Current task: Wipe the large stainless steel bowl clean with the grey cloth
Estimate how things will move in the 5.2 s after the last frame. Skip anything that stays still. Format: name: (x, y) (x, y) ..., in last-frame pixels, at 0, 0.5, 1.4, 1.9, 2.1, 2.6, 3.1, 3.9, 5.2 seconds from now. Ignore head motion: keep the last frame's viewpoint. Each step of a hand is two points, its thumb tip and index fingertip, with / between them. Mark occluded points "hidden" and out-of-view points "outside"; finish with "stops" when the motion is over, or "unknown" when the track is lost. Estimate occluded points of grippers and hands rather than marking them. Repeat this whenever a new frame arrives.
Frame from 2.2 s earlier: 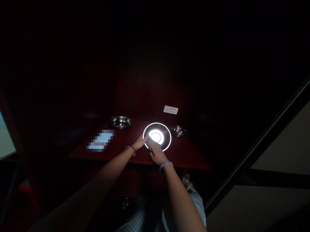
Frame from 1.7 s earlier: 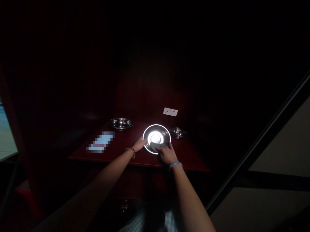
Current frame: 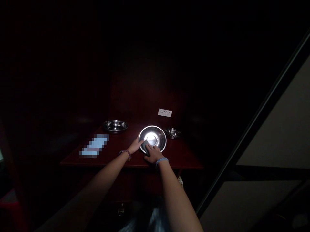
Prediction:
grey cloth: (146, 148) (144, 150) (144, 149) (144, 149) (144, 149) (147, 149) (158, 152) stops
right hand: (144, 157)/(145, 144) (138, 155)/(143, 143) (137, 154)/(142, 142) (138, 154)/(141, 142) (138, 154)/(141, 141) (140, 148)/(143, 143) (149, 145)/(153, 141) (148, 147)/(152, 143) (148, 147)/(152, 142)

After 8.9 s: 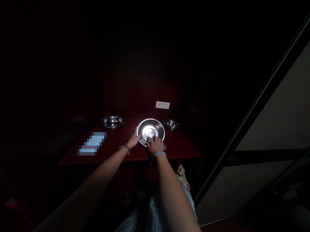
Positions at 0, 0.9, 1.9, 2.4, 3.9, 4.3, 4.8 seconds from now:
grey cloth: hidden (156, 145) (156, 144) (150, 144) (149, 148) stops

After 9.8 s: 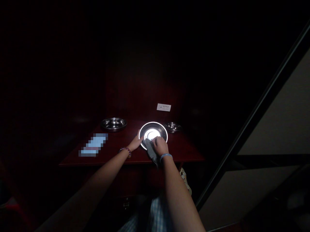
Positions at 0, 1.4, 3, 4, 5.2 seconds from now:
right hand: (153, 139)/(153, 141) (154, 139)/(153, 141) (155, 139)/(155, 142) (150, 135)/(149, 151) (149, 135)/(149, 151)

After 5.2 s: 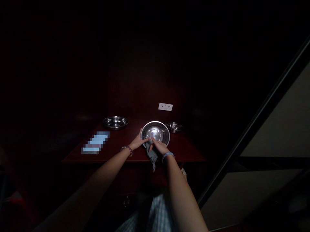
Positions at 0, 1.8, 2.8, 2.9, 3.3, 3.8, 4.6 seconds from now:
grey cloth: (152, 152) hidden (152, 150) (152, 150) (152, 150) (151, 148) (161, 140)
left hand: (151, 137)/(147, 128) (150, 137)/(147, 128) (150, 136)/(147, 129) (150, 136)/(147, 129) (150, 136)/(148, 128) (146, 131)/(146, 129) (143, 134)/(143, 127)

